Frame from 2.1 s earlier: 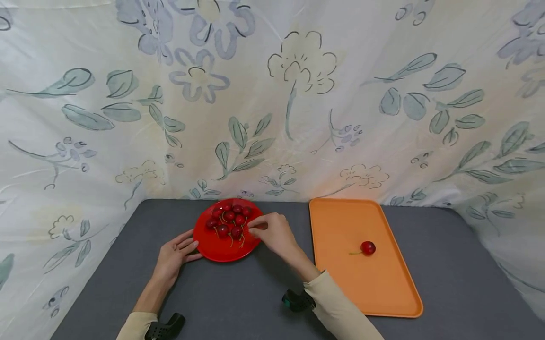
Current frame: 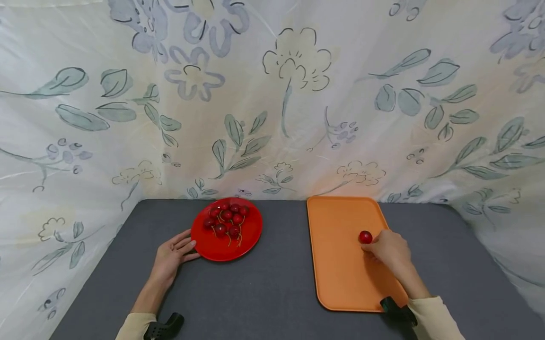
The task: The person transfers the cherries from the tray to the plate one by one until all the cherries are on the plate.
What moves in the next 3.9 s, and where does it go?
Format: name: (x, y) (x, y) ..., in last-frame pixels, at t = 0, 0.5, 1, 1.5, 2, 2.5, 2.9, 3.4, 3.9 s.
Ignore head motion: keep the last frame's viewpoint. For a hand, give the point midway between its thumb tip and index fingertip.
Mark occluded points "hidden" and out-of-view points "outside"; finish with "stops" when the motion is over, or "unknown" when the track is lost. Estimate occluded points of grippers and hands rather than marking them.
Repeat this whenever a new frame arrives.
red cherry with stem: (365, 237) (365, 233) (352, 226) (325, 216) (290, 212) (261, 215) (248, 220) stops
right hand: (369, 255) (371, 251) (358, 240) (331, 228) (296, 223) (264, 225) (253, 227) (248, 230) (254, 224)

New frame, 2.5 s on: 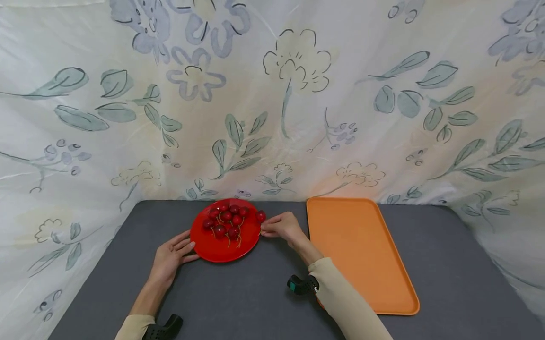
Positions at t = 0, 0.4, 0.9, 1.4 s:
red cherry with stem: (261, 216) (247, 221) stops
right hand: (263, 226) (252, 228) (247, 231) (253, 225)

